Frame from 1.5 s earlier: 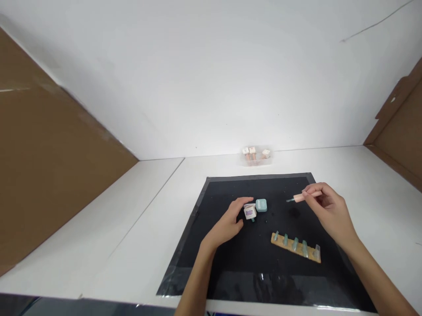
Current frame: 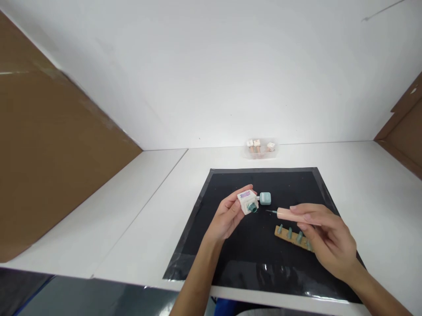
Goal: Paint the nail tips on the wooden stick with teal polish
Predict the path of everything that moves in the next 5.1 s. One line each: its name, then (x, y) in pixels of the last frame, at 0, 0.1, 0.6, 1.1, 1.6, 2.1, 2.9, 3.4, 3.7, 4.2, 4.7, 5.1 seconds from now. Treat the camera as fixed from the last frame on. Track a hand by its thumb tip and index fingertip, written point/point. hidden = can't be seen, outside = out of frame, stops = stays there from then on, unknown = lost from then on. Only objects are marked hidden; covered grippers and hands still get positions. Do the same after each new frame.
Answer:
white square nail polish bottle: (248, 202) (247, 202) (248, 205) (254, 206) (254, 209) (255, 209) (260, 211) (256, 211) stops
pink polish brush cap: (293, 216) (292, 217) (292, 221) (287, 220) (284, 220) (289, 214) (308, 192) (322, 189) (335, 194) (347, 208) (324, 232) (304, 232)
wooden stick with nail tips: (297, 239) (297, 239) (297, 239) (297, 239) (297, 239) (297, 239) (297, 239) (297, 239) (297, 239) (318, 261) (293, 223) (282, 221)
left hand: (241, 201)/(250, 187) (240, 200)/(250, 187) (245, 205)/(254, 188) (247, 207)/(255, 190) (248, 211)/(254, 195) (249, 211)/(254, 195) (263, 221)/(258, 207) (254, 225)/(259, 210) (282, 253)/(279, 228) (281, 247)/(273, 248) (266, 217)/(256, 211) (298, 214)/(284, 202)
right hand: (304, 223)/(301, 221) (303, 225)/(299, 224) (300, 225)/(297, 226) (303, 228)/(290, 236) (293, 233)/(283, 239) (299, 216)/(289, 219) (314, 187)/(312, 187) (330, 183)/(323, 184) (345, 180)/(333, 185) (333, 186)/(323, 191) (304, 211)/(294, 203) (297, 209)/(283, 208)

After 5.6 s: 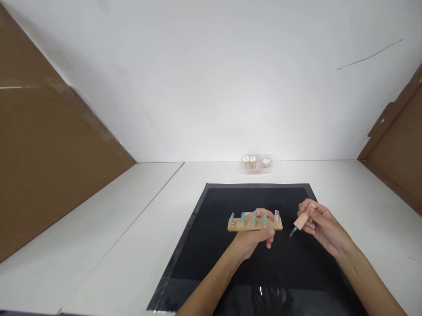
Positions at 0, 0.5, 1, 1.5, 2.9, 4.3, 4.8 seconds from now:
pink polish brush cap: (303, 219) (301, 214) (300, 221) (297, 223) (295, 224) (301, 228) (301, 231)
wooden stick with nail tips: (255, 224) (252, 228) (255, 234) (255, 234) (255, 229) (257, 231) (256, 236)
left hand: (278, 230)/(271, 220) (277, 229)/(272, 225) (282, 234)/(277, 232) (281, 232)/(276, 232) (277, 232)/(272, 229) (280, 235)/(277, 235) (284, 243)/(277, 238)
right hand: (305, 204)/(303, 213) (304, 209)/(300, 210) (300, 213)/(298, 218) (295, 215)/(296, 220) (297, 222)/(297, 224) (305, 224)/(300, 226) (301, 226)/(299, 230)

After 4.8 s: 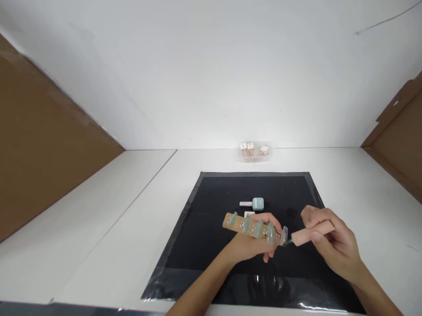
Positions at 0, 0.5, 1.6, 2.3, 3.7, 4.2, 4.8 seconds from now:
pink polish brush cap: (310, 233) (327, 226) (313, 231) (303, 236) (309, 239) (311, 226) (307, 225)
wooden stick with nail tips: (253, 229) (245, 241) (246, 255) (248, 254) (253, 249) (252, 246) (251, 243)
left hand: (287, 244)/(279, 236) (282, 245)/(277, 240) (280, 242)/(282, 252) (277, 239)/(282, 247) (280, 241)/(281, 244) (279, 241)/(281, 244) (279, 245)/(279, 244)
right hand: (311, 228)/(308, 232) (335, 218)/(323, 222) (317, 239)/(309, 233) (306, 241)/(298, 238) (309, 236)/(301, 235) (309, 230)/(303, 229) (306, 228)/(303, 231)

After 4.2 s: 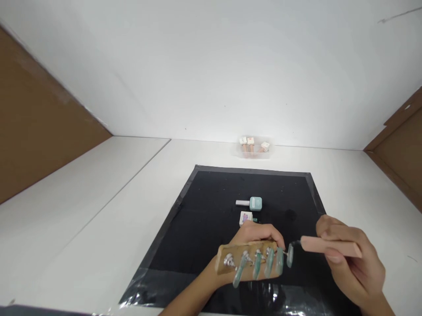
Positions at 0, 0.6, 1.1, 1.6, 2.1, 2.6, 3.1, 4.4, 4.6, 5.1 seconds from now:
pink polish brush cap: (327, 247) (321, 244) (317, 256) (319, 241) (330, 247) (324, 257) (325, 254) (325, 250) (338, 251) (320, 250)
wooden stick with nail tips: (249, 257) (248, 254) (249, 254) (248, 253) (246, 235) (248, 235) (249, 237) (250, 242) (252, 249) (255, 254)
left hand: (282, 255)/(283, 257) (281, 258)/(281, 257) (280, 258)/(281, 255) (281, 261)/(279, 257) (285, 263)/(274, 248) (288, 261)/(277, 249) (289, 265)/(277, 250) (286, 277)/(278, 258) (285, 280)/(282, 261) (287, 279)/(285, 261)
right hand: (325, 252)/(316, 249) (321, 249)/(315, 251) (319, 255)/(313, 255) (317, 242)/(314, 242) (348, 251)/(332, 252) (319, 260)/(314, 266) (311, 253)/(312, 259) (313, 246)/(315, 258) (336, 252)/(327, 264) (308, 242)/(312, 262)

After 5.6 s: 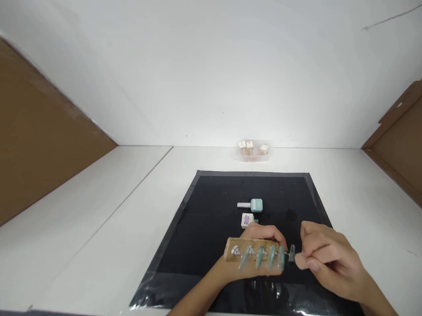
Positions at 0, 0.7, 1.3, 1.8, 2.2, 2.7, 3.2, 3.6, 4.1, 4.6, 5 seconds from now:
pink polish brush cap: (315, 256) (310, 245) (322, 243) (332, 245) (339, 252) (344, 258) (349, 277) (345, 274) (349, 275) (335, 255) (312, 254)
wooden stick with nail tips: (256, 251) (257, 250) (255, 242) (258, 240) (259, 241) (265, 244) (267, 245) (268, 246) (269, 244) (266, 243) (257, 242)
left hand: (288, 277)/(284, 256) (286, 274)/(283, 256) (286, 272)/(284, 254) (294, 268)/(284, 252) (293, 260)/(282, 251) (294, 266)/(279, 251) (294, 269)/(283, 256) (293, 275)/(284, 254) (297, 268)/(283, 252) (295, 269)/(280, 249) (287, 257)/(273, 241)
right hand: (311, 255)/(310, 270) (304, 243)/(306, 262) (319, 243)/(314, 258) (333, 248)/(323, 263) (339, 255)/(327, 268) (347, 267)/(330, 273) (356, 296)/(330, 283) (348, 286)/(325, 272) (345, 282)/(330, 280) (333, 259)/(322, 252) (311, 255)/(307, 257)

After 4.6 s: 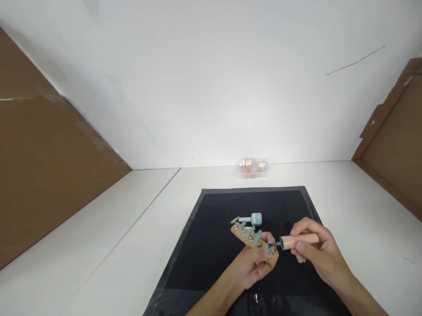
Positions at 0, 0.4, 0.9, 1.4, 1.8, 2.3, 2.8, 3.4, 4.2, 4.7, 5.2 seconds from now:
pink polish brush cap: (297, 241) (284, 244) (282, 242) (280, 242) (283, 241) (305, 232) (300, 244) (303, 238) (301, 244) stops
left hand: (271, 254)/(267, 247) (265, 245)/(260, 240) (266, 243)/(263, 240) (266, 242)/(262, 239) (266, 244)/(262, 241) (269, 253)/(263, 249) (276, 262)/(272, 252) (277, 265)/(271, 256) (276, 265)/(272, 256) (273, 264)/(270, 256) (272, 266)/(271, 258)
right hand: (292, 242)/(291, 241) (282, 243)/(283, 248) (277, 246)/(285, 252) (281, 244)/(285, 257) (284, 243)/(282, 254) (305, 228)/(299, 231) (294, 239)/(297, 246) (296, 232)/(300, 244) (293, 237)/(298, 247) (295, 238)/(297, 246) (297, 234)/(298, 244)

